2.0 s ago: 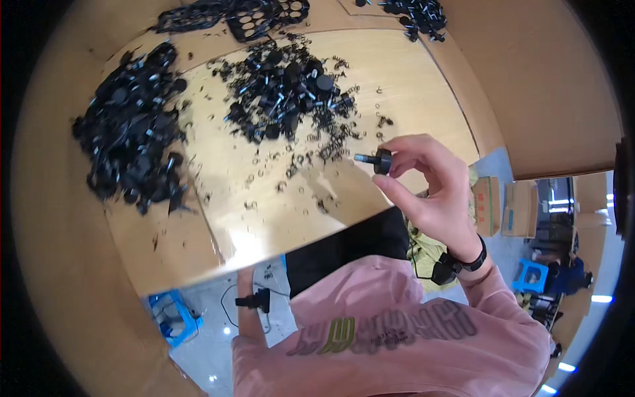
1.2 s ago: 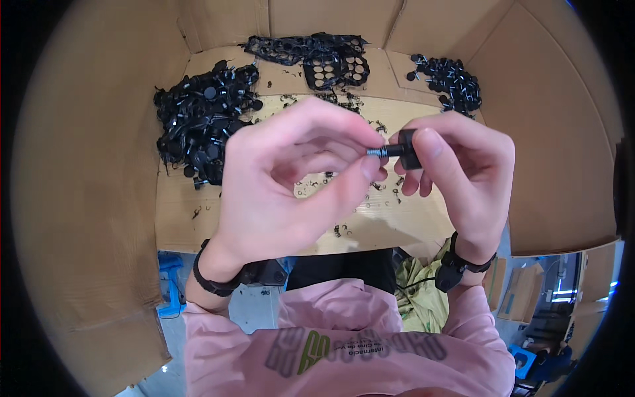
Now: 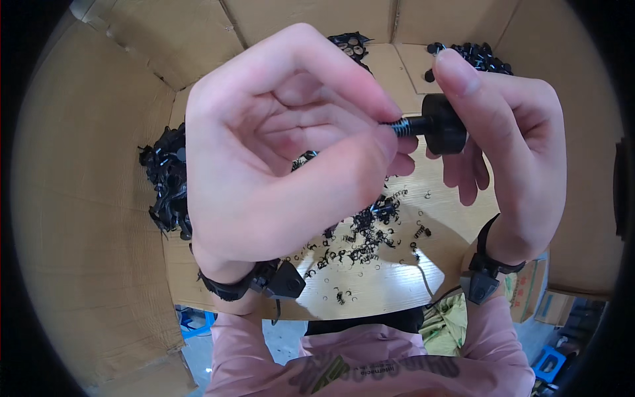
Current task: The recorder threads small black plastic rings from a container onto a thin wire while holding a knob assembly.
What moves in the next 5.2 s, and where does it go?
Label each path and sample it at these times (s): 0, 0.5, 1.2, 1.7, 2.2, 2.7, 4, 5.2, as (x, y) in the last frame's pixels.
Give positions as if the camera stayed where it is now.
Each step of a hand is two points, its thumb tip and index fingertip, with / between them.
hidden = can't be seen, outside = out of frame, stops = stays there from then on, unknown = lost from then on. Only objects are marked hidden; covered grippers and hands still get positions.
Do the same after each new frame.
black knob with threaded stud: (432, 125) (424, 119) (424, 124) (413, 110) (416, 99) (417, 104) (416, 102) (420, 95)
left hand: (364, 138)/(369, 106) (362, 128)/(365, 101) (336, 94)/(358, 73) (365, 117)/(376, 94) (367, 104)/(373, 71) (370, 107)/(385, 83) (350, 78)/(359, 36) (368, 88)/(371, 45)
right hand: (460, 57)/(436, 135) (448, 61)/(424, 115) (443, 53)/(428, 139) (428, 45)/(412, 114) (436, 41)/(420, 115) (430, 44)/(417, 113) (432, 58)/(426, 119) (436, 55)/(426, 108)

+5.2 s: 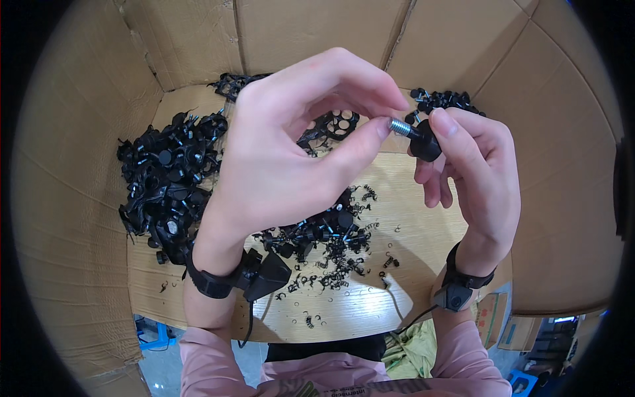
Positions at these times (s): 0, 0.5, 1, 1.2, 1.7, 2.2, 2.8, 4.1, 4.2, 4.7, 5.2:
black knob with threaded stud: (419, 137) (424, 112) (420, 102) (440, 91) (420, 106) (480, 88) (414, 113) (428, 93) (409, 88) (453, 91) hidden
thin black rubber strand: hidden hidden hidden hidden (377, 93) (328, 31) hidden (386, 132) (370, 127) hidden hidden
left hand: (378, 126)/(390, 91) (360, 120)/(378, 87) (382, 92)/(370, 51) (403, 116)/(389, 54) (345, 90)/(353, 81) (191, 40)/(189, 31) (377, 121)/(395, 92) (380, 135)/(372, 129) (361, 133)/(357, 129) (317, 127)/(316, 125) (285, 108)/(285, 97)
right hand: (438, 107)/(418, 148) (436, 117)/(423, 114) (420, 120)/(435, 86) (437, 108)/(454, 73) (424, 123)/(433, 92) (474, 106)/(484, 79) (415, 136)/(434, 93) (430, 113)/(451, 76) (413, 107)/(429, 74) (470, 92)/(475, 77) (375, 132)/(383, 121)

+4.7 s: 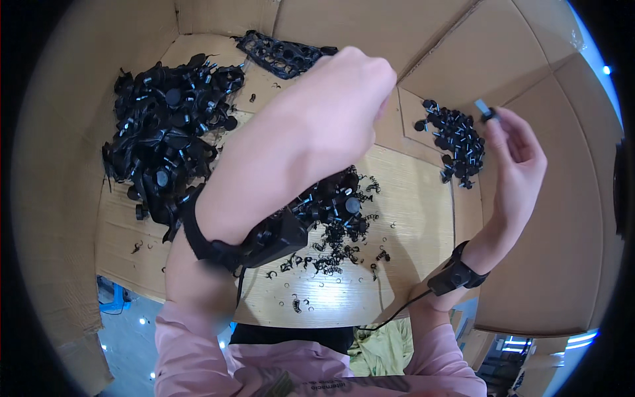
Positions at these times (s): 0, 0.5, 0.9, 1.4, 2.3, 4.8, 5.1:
black knob with threaded stud: hidden hidden hidden (448, 114) (447, 96) (483, 149) (471, 148)
left hand: (367, 105)/(366, 103) (340, 76)/(343, 66) (368, 99)/(360, 79) (426, 118)/(427, 91) (453, 43)/(450, 41) (458, 136)/(476, 115) (440, 109)/(462, 101)
right hand: (502, 118)/(507, 108) (403, 127)/(410, 119) (317, 157)/(326, 148) (436, 135)/(463, 103) (470, 96)/(435, 90) (494, 169)/(497, 127) (479, 170)/(485, 129)

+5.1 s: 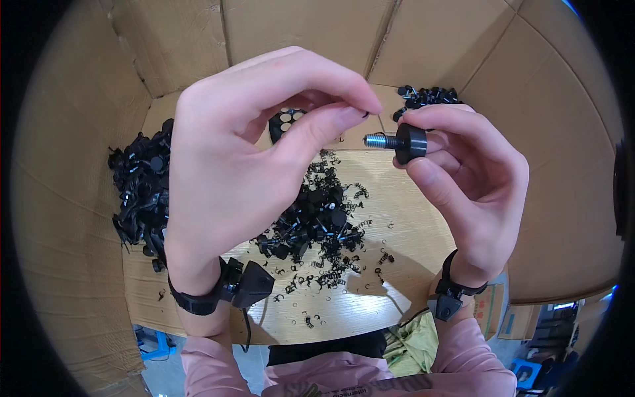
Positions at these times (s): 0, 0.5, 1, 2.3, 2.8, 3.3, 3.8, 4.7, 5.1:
black knob with threaded stud: (403, 143) (408, 133) (421, 114) (427, 107) (446, 94) (414, 101) (421, 102) (402, 129) (449, 106)
thin black rubber strand: hidden hidden hidden (366, 91) (323, 61) (371, 86) (402, 106) (383, 93) (404, 109)
left hand: (345, 118)/(365, 99) (366, 136)/(379, 116) (322, 72)/(321, 68) (316, 82)/(312, 79) (266, 24)/(290, 25) (398, 106)/(388, 90) (392, 110)/(386, 107) (363, 86)/(361, 83) (386, 139)/(395, 133)
right hand: (417, 165)/(417, 114) (414, 163)/(423, 117) (446, 131)/(449, 91) (439, 120)/(445, 87) (447, 115)/(459, 84) (422, 128)/(437, 94) (423, 129)/(445, 86) (416, 139)/(417, 103) (458, 117)/(457, 86)

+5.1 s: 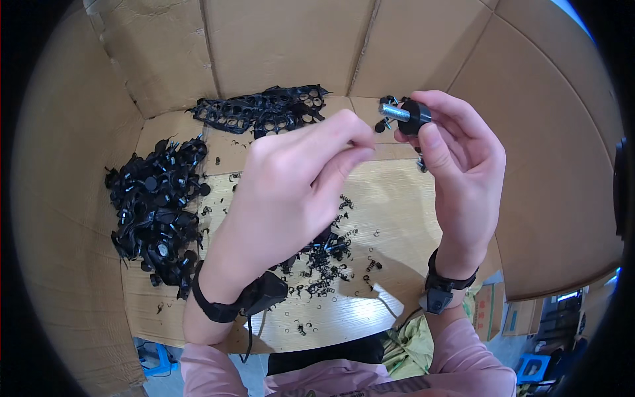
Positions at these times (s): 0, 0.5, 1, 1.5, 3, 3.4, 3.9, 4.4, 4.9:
black knob with threaded stud: (409, 116) (392, 119) (488, 104) (450, 98) hidden hidden hidden hidden hidden
thin black rubber strand: (361, 125) (389, 148) hidden hidden hidden hidden hidden hidden hidden
left hand: (352, 154)/(359, 147) (354, 138)/(350, 127) (326, 149)/(325, 142) (268, 138)/(270, 130) (340, 176)/(347, 128) (348, 170)/(351, 126) (362, 162)/(359, 135) (350, 146)/(354, 126) (311, 102)/(316, 85)
right hand: (418, 126)/(417, 96) (401, 131)/(404, 97) (510, 114)/(473, 83) (451, 116)/(454, 101) (384, 175)/(399, 118) (377, 180)/(394, 117) (387, 164)/(403, 106) (398, 149)/(396, 110) (388, 153)/(388, 113)

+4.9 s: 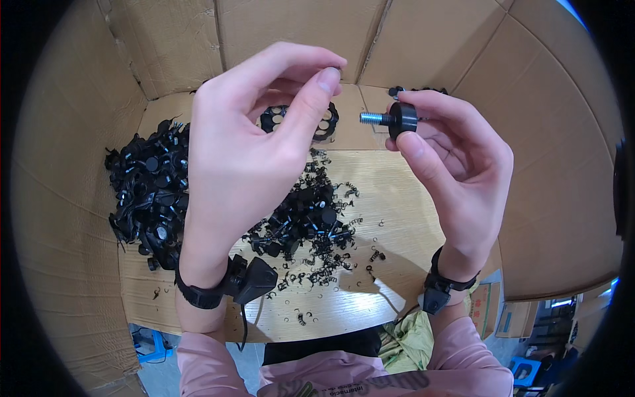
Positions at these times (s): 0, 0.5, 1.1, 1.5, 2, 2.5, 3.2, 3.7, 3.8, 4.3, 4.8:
black knob with threaded stud: (396, 120) (393, 123) (384, 135) (381, 128) (394, 134) (387, 123) (409, 125) (472, 93) (462, 89) (419, 119) (395, 158)
thin black rubber strand: hidden hidden hidden hidden (368, 119) (344, 90) (329, 63) (321, 51) (347, 55) (361, 80) (379, 119)
left hand: (330, 78)/(335, 62) (359, 122)/(371, 107) (355, 137)/(361, 122) (362, 142)/(358, 117) (360, 129)/(356, 92) (320, 84)/(313, 65) (374, 134)/(376, 114) (196, 54)/(197, 47) (241, 53)/(242, 42) (396, 135)/(394, 105) (360, 117)/(364, 99)
right hand: (408, 137)/(408, 97) (401, 141)/(408, 96) (390, 155)/(398, 104) (387, 153)/(396, 100) (407, 149)/(406, 102) (396, 142)/(401, 106) (416, 139)/(421, 97) (473, 108)/(482, 82) (465, 107)/(476, 79) (435, 133)/(427, 90) (406, 181)/(406, 120)

